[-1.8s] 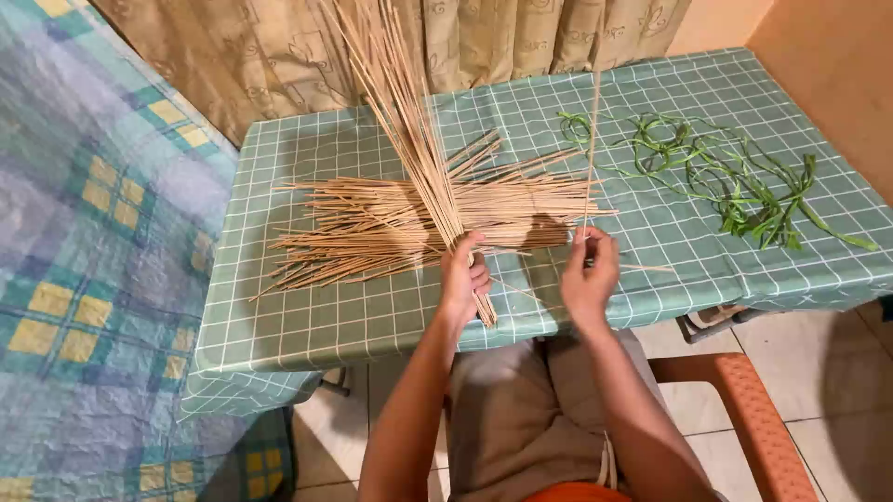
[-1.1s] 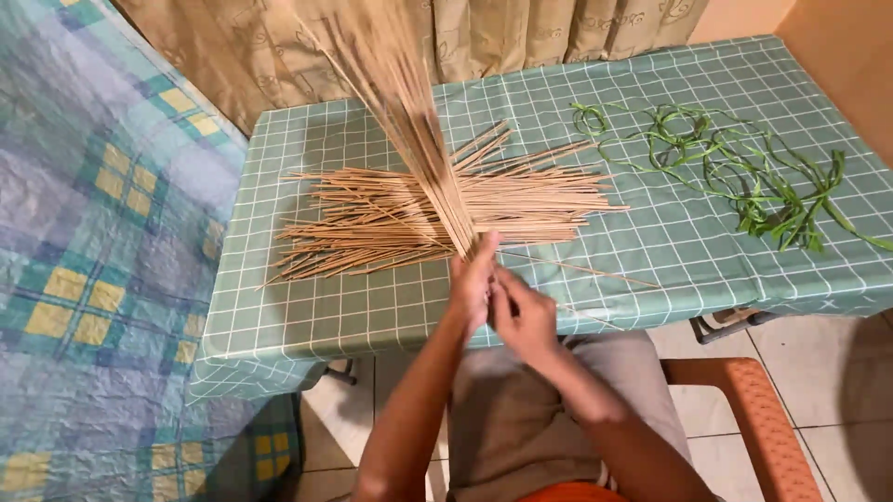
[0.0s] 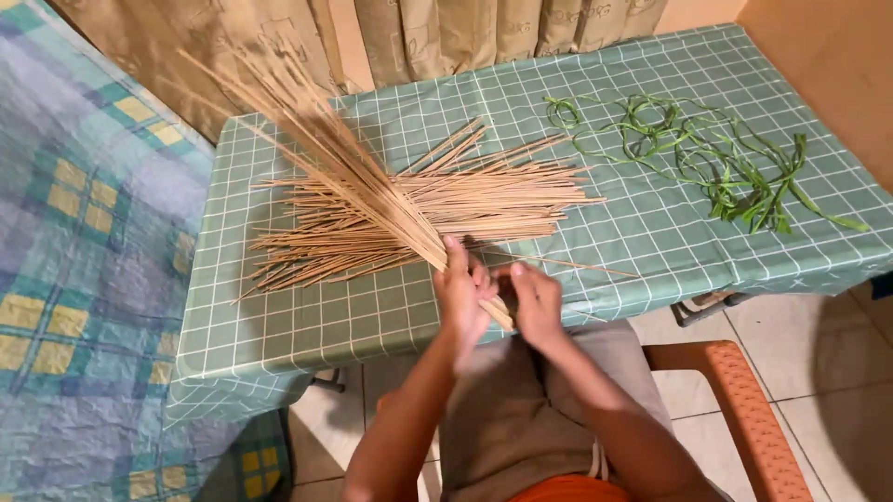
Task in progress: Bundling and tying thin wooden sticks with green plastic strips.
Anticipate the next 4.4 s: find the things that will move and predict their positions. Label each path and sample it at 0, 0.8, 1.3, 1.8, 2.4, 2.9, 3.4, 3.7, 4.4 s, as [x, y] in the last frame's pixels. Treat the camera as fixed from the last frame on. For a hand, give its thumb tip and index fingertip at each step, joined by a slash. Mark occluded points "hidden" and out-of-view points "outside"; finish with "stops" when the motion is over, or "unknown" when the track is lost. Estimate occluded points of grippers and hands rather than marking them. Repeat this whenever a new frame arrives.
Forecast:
large bundle of wooden sticks: [366, 188] [367, 177] [408, 164] [346, 194] [355, 184] [351, 180] [373, 178] [363, 187] [372, 177]
single thin wooden stick: [569, 264] [560, 205] hidden hidden hidden hidden hidden hidden hidden
left hand: [444, 235]/[471, 268] [449, 229]/[452, 256] [484, 235]/[482, 257] [429, 227]/[447, 250] [375, 257]/[439, 241] [394, 238]/[434, 242] [436, 227]/[442, 223] [432, 227]/[436, 234] [439, 231]/[451, 263]
right hand: [517, 263]/[494, 276] [623, 235]/[607, 214] [485, 281]/[486, 270] [515, 280]/[494, 271] [517, 287]/[495, 284] [517, 338]/[512, 339] [504, 343]/[504, 320] [495, 320]/[491, 302] [490, 332]/[489, 295]

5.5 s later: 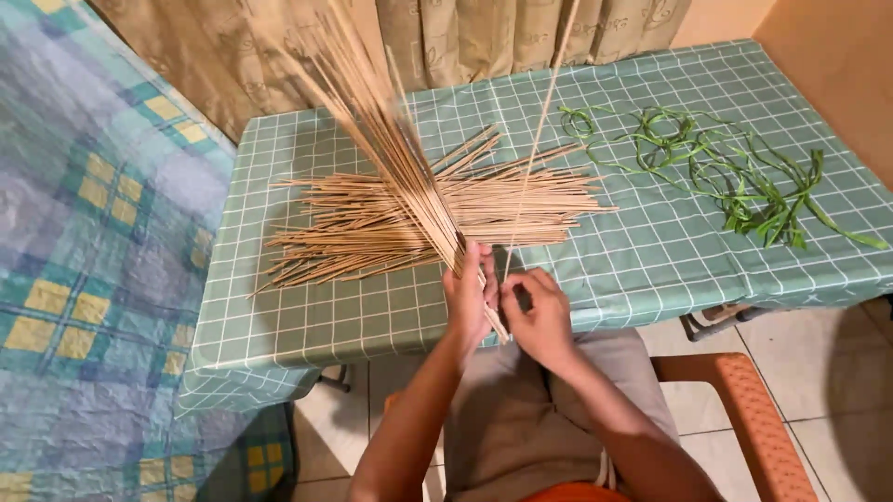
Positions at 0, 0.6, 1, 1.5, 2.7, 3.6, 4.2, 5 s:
large bundle of wooden sticks: [403, 170] [383, 161] [320, 216] [320, 213] [318, 197] [305, 193] [307, 193] [290, 185]
green plastic strip: [578, 125] [578, 125] [578, 125] [578, 125] [578, 125] [582, 117] [540, 202] [497, 234]
single thin wooden stick: [540, 132] [422, 196] [372, 232] [375, 233] hidden hidden hidden hidden
left hand: [472, 238]/[489, 252] [458, 228]/[465, 246] [380, 226]/[408, 248] [395, 227]/[425, 252] [408, 233]/[422, 257] [411, 233]/[420, 265] [409, 231]/[422, 253] [408, 233]/[426, 259]
right hand: [507, 290]/[506, 289] [497, 305]/[489, 288] [523, 300]/[519, 291] [510, 296]/[502, 290] [678, 165]/[680, 135] [631, 81]/[635, 68] [617, 223]/[588, 220] [588, 259]/[591, 260]

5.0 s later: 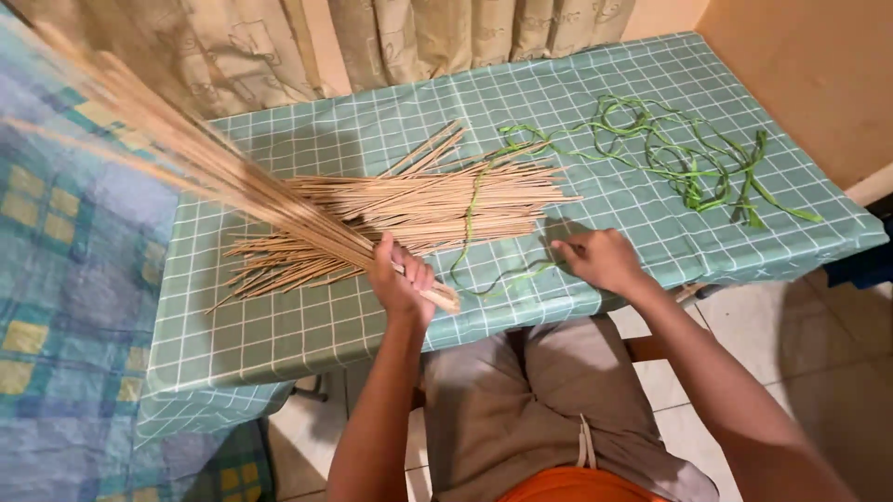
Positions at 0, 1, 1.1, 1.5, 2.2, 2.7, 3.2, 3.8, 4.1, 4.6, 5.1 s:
large bundle of wooden sticks: [248, 188] [238, 218] [256, 223] [288, 243] [365, 253] [362, 282] [352, 293] [356, 291] [360, 298] [359, 312] [354, 316]
green plastic strip: [469, 230] [506, 234] [503, 234] [509, 279] [509, 212] [516, 233] [488, 241] [488, 244] stops
left hand: [379, 233]/[399, 259] [387, 239]/[398, 283] [389, 238]/[406, 286] [430, 214]/[451, 254] [485, 220]/[511, 239] [499, 243]/[520, 259] [473, 245]/[491, 254] [476, 249]/[494, 260] [482, 250]/[499, 261] [493, 252]/[511, 264] [487, 254]/[501, 263]
right hand: [559, 249]/[563, 250] [577, 235]/[588, 204] [577, 229]/[587, 202] [547, 234]/[544, 212] [520, 271]/[532, 273] [554, 243]/[542, 260] [543, 271]/[557, 261] [543, 274]/[570, 275] [547, 272]/[568, 273] [532, 281]/[566, 270] [536, 276]/[541, 276]

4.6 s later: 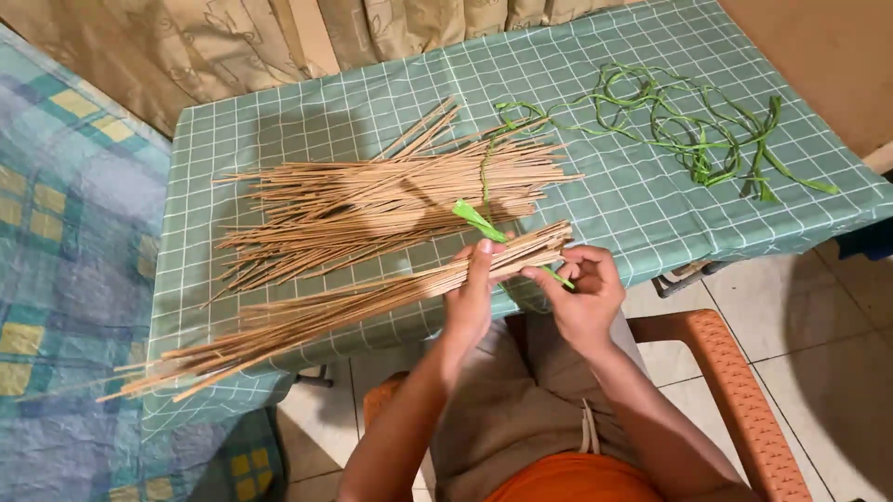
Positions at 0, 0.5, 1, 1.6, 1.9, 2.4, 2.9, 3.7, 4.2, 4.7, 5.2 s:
large bundle of wooden sticks: [352, 305] [347, 310] [345, 308] [342, 299] [307, 307] [327, 243] [294, 240] [241, 253] [333, 232] [309, 235] [311, 232]
green plastic strip: [494, 234] [491, 233] [486, 234] [483, 231] [494, 247] [522, 241] [521, 276] [478, 197] [482, 210] [487, 226] [498, 234]
left hand: [490, 239]/[509, 250] [483, 241]/[498, 250] [472, 246]/[488, 255] [468, 243]/[485, 252] [437, 220]/[443, 225] [475, 222]/[471, 214] [484, 253]/[487, 266] [418, 187]/[426, 184] [415, 192]/[441, 193] [421, 193]/[439, 205] [441, 211]/[449, 213]
right hand: [531, 268]/[567, 256] [535, 263]/[540, 264] [558, 257]/[567, 250] [542, 261]/[567, 244] [520, 289]/[512, 280] [531, 243]/[520, 240] [532, 253]/[523, 259] [507, 248]/[488, 235] [501, 275]/[492, 259] [508, 284]/[500, 287] [517, 246]/[508, 244]

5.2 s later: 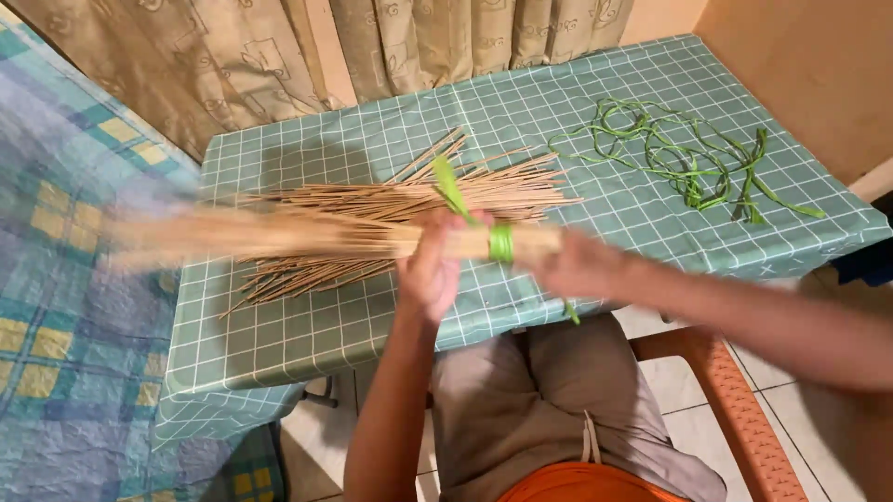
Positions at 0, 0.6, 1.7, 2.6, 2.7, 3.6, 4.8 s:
large bundle of wooden sticks: [335, 237] [278, 238] [350, 247] [323, 265] [328, 262] [318, 270] [299, 260]
green plastic strip: [501, 244] [498, 248] [499, 242] [496, 266] [496, 263] [493, 278] [494, 276]
left hand: [450, 221]/[456, 223] [464, 214]/[476, 223] [440, 216]/[465, 225] [478, 252]/[464, 239] [485, 258]/[478, 249] [484, 262]/[480, 260] [488, 268]/[483, 265]
right hand: [519, 257]/[510, 255] [507, 304]/[501, 299] [516, 278]/[509, 276] [503, 261]/[516, 261] [505, 258]/[507, 257] [503, 271]/[492, 266] [505, 277]/[508, 275]

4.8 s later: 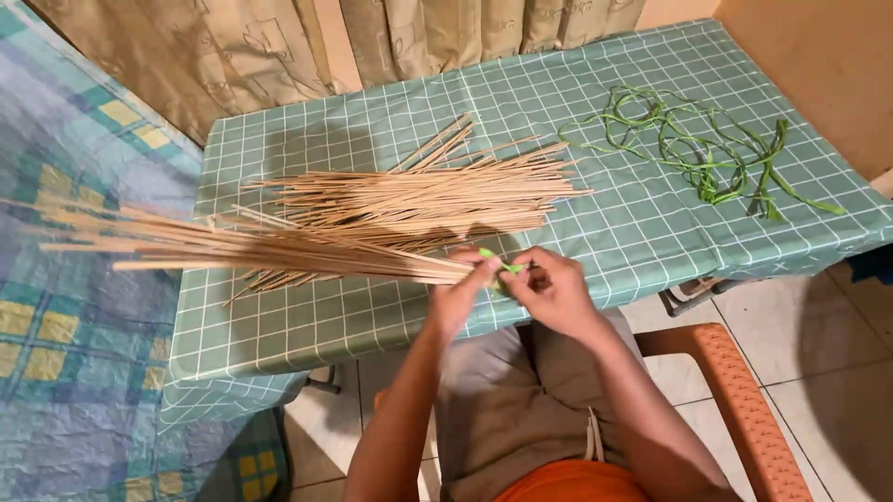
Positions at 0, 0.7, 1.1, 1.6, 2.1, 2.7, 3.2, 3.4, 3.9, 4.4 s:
large bundle of wooden sticks: [300, 251] [307, 242] [349, 200] [602, 141] [642, 165] [634, 168] stops
green plastic strip: [500, 271] [477, 269] [515, 305] [627, 255] [660, 247] [690, 239] stops
small bunch of wooden sticks: hidden hidden hidden hidden hidden hidden [449, 183] [456, 181] [473, 191] [407, 250]
left hand: [494, 262]/[488, 259] [452, 242]/[442, 242] [504, 271]/[499, 265] [462, 258]/[462, 228] [459, 267]/[458, 230] [449, 257]/[457, 252] [450, 254]/[459, 250] [445, 254]/[456, 250] [444, 243]/[450, 240] [435, 230]/[447, 233]
right hand: [511, 271]/[514, 270] [511, 285]/[515, 293] [498, 324]/[487, 251] [621, 260]/[638, 174] [670, 237]/[679, 201] [537, 233]/[499, 192] [508, 195]/[497, 178] [516, 186]/[506, 173] [518, 188]/[529, 190] [455, 249]/[463, 240]

